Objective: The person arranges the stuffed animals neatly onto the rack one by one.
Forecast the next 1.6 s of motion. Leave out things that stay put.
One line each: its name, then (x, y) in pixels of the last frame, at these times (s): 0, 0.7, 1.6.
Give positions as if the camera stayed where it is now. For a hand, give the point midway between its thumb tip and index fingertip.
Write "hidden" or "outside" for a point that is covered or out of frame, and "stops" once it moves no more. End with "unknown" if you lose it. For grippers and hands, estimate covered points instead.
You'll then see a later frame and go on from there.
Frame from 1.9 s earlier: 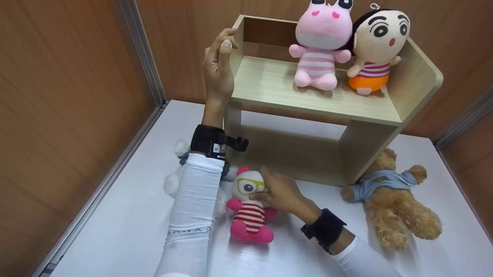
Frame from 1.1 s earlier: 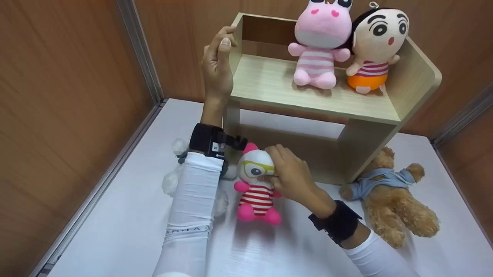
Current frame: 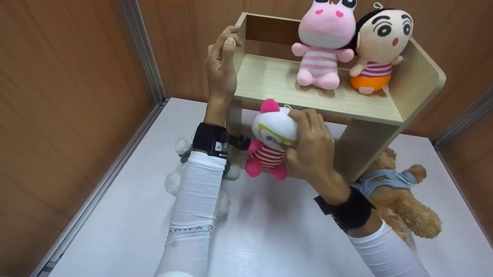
pink and white plush panda with yellow glasses: (273, 142) (297, 92) (292, 44)
right hand: (286, 127) (315, 79) (313, 33)

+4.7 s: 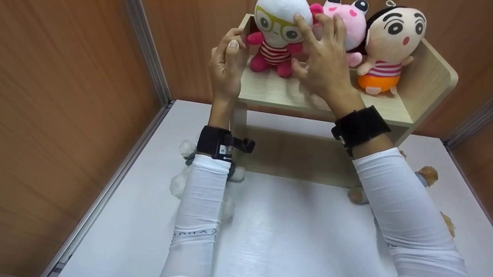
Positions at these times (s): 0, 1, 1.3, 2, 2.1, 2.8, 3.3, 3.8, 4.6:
brown teddy bear in blue shirt: (426, 178) (426, 178) (426, 178) (426, 178) (426, 178) (426, 178) (426, 178) (426, 178) (405, 204)
right hand: (291, 39) (290, 39) (290, 41) (310, 68) (315, 76) (366, 136) (401, 166) (396, 190) (406, 203)

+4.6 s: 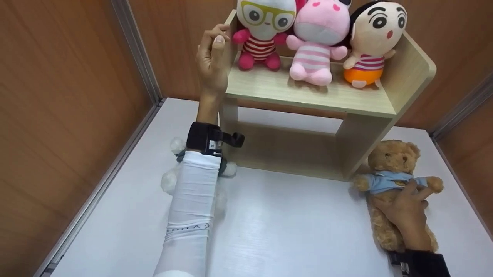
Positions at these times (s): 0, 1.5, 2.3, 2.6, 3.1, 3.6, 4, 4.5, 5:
brown teddy bear in blue shirt: (396, 192) (396, 182) (327, 169) (319, 158) (318, 149) (316, 144) (316, 137) (316, 131) (317, 131)
right hand: (390, 190) (391, 183) (321, 171) (319, 156) (322, 144) (321, 138) (320, 133) (322, 122) (325, 120)

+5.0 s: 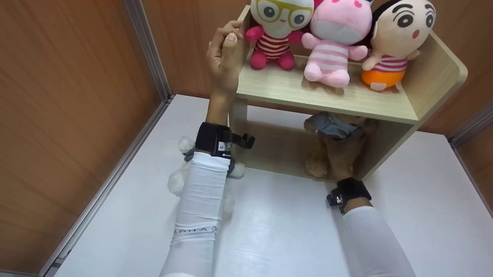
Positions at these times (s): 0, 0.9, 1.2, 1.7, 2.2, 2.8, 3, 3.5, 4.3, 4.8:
brown teddy bear in blue shirt: (331, 135) (331, 137) (330, 137) (329, 137) (328, 139) (327, 147) stops
left hand: (233, 39) (234, 40) (234, 40) (235, 39) (235, 40) (235, 40) (235, 40) (234, 39) (226, 51) (211, 97)
right hand: (338, 123) (336, 125) (335, 127) (332, 129) (332, 132) (348, 145) (363, 138) (450, 63) (431, 74) (430, 74)

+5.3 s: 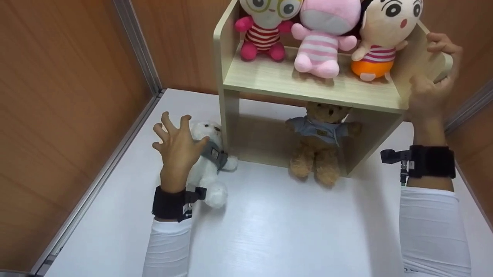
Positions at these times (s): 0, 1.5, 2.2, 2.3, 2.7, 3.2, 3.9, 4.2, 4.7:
white teddy bear in gray-green shirt: (204, 158) (199, 155) (195, 150) (193, 148) (190, 138) (190, 128) (211, 133) (227, 137) (255, 149)
left hand: (195, 129) (196, 150) (187, 144) (186, 142) (181, 132) (184, 121) (205, 120) (219, 125) (245, 137)

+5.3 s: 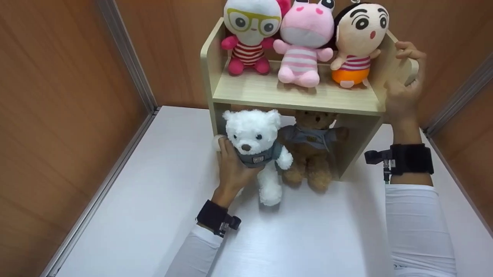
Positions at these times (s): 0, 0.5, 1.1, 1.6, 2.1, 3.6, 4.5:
white teddy bear in gray-green shirt: (255, 155) (258, 153) (259, 142) (259, 136) (260, 132) stops
left hand: (248, 148) (249, 144) (251, 131) (253, 124) stops

